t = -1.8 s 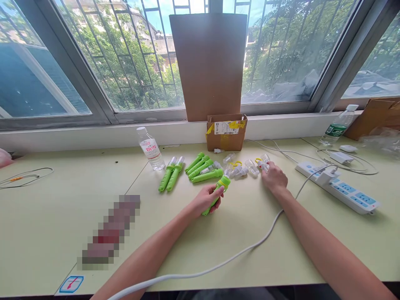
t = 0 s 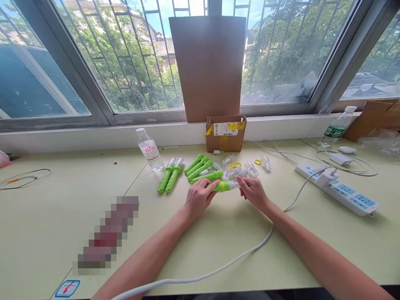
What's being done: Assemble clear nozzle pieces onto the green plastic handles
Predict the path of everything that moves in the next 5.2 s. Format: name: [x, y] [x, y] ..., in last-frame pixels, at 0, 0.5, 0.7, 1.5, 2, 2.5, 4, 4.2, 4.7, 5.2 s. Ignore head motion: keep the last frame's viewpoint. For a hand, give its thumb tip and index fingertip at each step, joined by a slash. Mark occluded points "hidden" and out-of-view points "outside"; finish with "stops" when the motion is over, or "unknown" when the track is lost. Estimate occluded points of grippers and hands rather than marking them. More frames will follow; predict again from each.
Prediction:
clear plastic nozzle cap: [251, 169] [251, 169] [251, 169] [251, 169] [252, 169] [251, 173] [235, 191] stops
left hand: [215, 190]/[219, 181] [216, 190]/[219, 182] [216, 190]/[219, 182] [215, 188]/[217, 180] [217, 188]/[217, 181] [216, 188]/[216, 181] [214, 189]/[216, 186] [216, 190]/[212, 185] [220, 194]/[215, 189] [217, 192]/[215, 188]
right hand: [238, 178]/[242, 194] [239, 178]/[241, 193] [236, 180]/[238, 190] [239, 178]/[234, 185] [254, 173]/[253, 166] [262, 166]/[255, 169] [228, 195]/[229, 188] [226, 197]/[225, 188] stops

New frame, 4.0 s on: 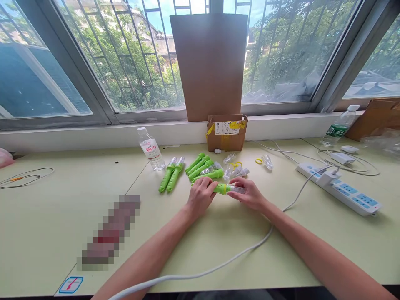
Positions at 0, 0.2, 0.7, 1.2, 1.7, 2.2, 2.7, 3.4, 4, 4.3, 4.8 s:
left hand: [215, 188]/[217, 185] [217, 189]/[213, 184] [221, 193]/[215, 188] [218, 191]/[216, 187] [217, 191]/[219, 185] [219, 192]/[220, 187] [217, 190]/[218, 189] [216, 186]/[210, 192] [219, 190]/[212, 188] [219, 192]/[212, 190] [219, 195]/[212, 202]

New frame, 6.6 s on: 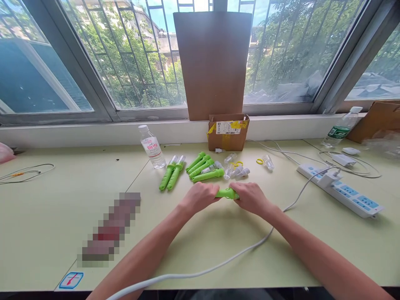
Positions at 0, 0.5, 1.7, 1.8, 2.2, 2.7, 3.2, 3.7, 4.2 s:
green plastic handle with yellow collar: [221, 193] [217, 200] [219, 203] [221, 201] [222, 198] [220, 201] [222, 200] [222, 198] [222, 196]
left hand: [220, 196]/[212, 195] [227, 208]/[218, 218] [232, 208]/[222, 221] [233, 204]/[221, 213] [226, 201]/[217, 202] [231, 202]/[224, 213] [234, 203]/[221, 208] [230, 202]/[218, 205] [231, 201]/[225, 200]
right hand: [238, 196]/[235, 194] [234, 187]/[228, 189] [234, 189]/[230, 191] [236, 189]/[231, 191] [241, 198]/[238, 197] [235, 188]/[228, 189] [236, 187]/[235, 192] [236, 185]/[235, 191] [235, 182]/[234, 187]

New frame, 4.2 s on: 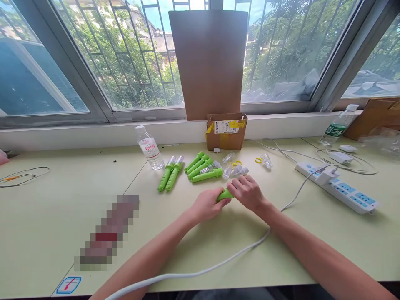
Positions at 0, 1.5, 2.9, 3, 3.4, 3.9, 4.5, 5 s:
green plastic handle with yellow collar: [221, 196] [221, 192] [219, 192] [218, 193] [214, 190] [215, 181] [179, 169] [178, 176]
clear plastic nozzle cap: hidden hidden hidden hidden [230, 186] [233, 176] [188, 154] [184, 161]
left hand: [230, 200]/[224, 200] [225, 196]/[224, 193] [213, 195]/[212, 197] [213, 196]/[212, 198] [207, 192]/[206, 193] [211, 184]/[211, 182] [185, 169]/[180, 171] [182, 173]/[177, 173]
right hand: [233, 182]/[233, 187] [233, 181]/[233, 187] [235, 186]/[231, 187] [233, 187]/[226, 184] [228, 193]/[228, 183] [232, 182]/[231, 174] [236, 179]/[233, 170] [234, 181]/[231, 173]

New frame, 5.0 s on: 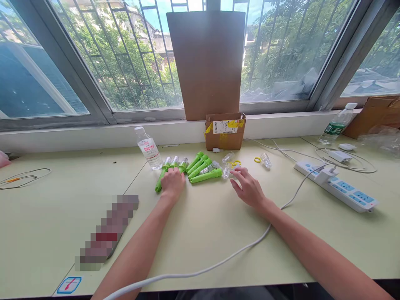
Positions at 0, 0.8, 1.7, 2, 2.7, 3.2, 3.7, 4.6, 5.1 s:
yellow plastic ring: [258, 160] [258, 160] [258, 160] [256, 161] [253, 162] [251, 163] [247, 163] [238, 163] [233, 171]
left hand: [182, 174]/[177, 174] [190, 170]/[186, 169] [208, 183]/[207, 179] [208, 183]/[206, 178] [207, 184]/[205, 180] [208, 184]/[205, 183] [208, 182]/[208, 178] stops
right hand: [233, 180]/[230, 173] [232, 183]/[229, 177] [243, 171]/[240, 169] [250, 164]/[249, 162] [252, 165]/[250, 161] [251, 165]/[251, 164] [247, 168]/[252, 172] [241, 171]/[238, 165] [233, 176]/[234, 171]

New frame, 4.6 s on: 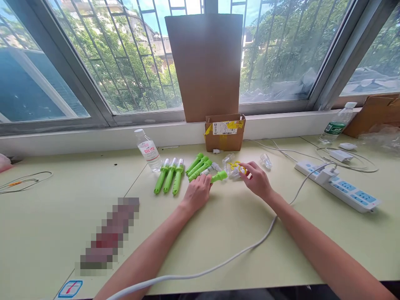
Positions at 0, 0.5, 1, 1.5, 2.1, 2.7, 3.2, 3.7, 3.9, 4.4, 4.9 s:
green plastic handle: [212, 179] [213, 179] [214, 180] [216, 181] [216, 180] [216, 182] [216, 182] [216, 183] [214, 188] stops
yellow plastic ring: [238, 164] [234, 172] [232, 175] [231, 176] [231, 177] [232, 178] [231, 180] [231, 181] [228, 184] [227, 185] [225, 186]
left hand: [210, 183]/[210, 180] [210, 184]/[211, 180] [212, 185]/[211, 180] [213, 185]/[213, 181] [213, 186]/[214, 182] [213, 186]/[215, 183] [213, 186]/[215, 182] [213, 188]/[215, 183] [215, 191]/[217, 182] [211, 193]/[225, 184] [213, 193]/[224, 183]
right hand: [242, 172]/[238, 166] [234, 177]/[235, 172] [234, 175]/[233, 176] [231, 177]/[229, 175] [233, 177]/[230, 176] [232, 179]/[231, 177] [232, 180]/[230, 176] [232, 180]/[231, 178] [228, 184]/[228, 182] [228, 184]/[225, 182] [226, 185]/[224, 182]

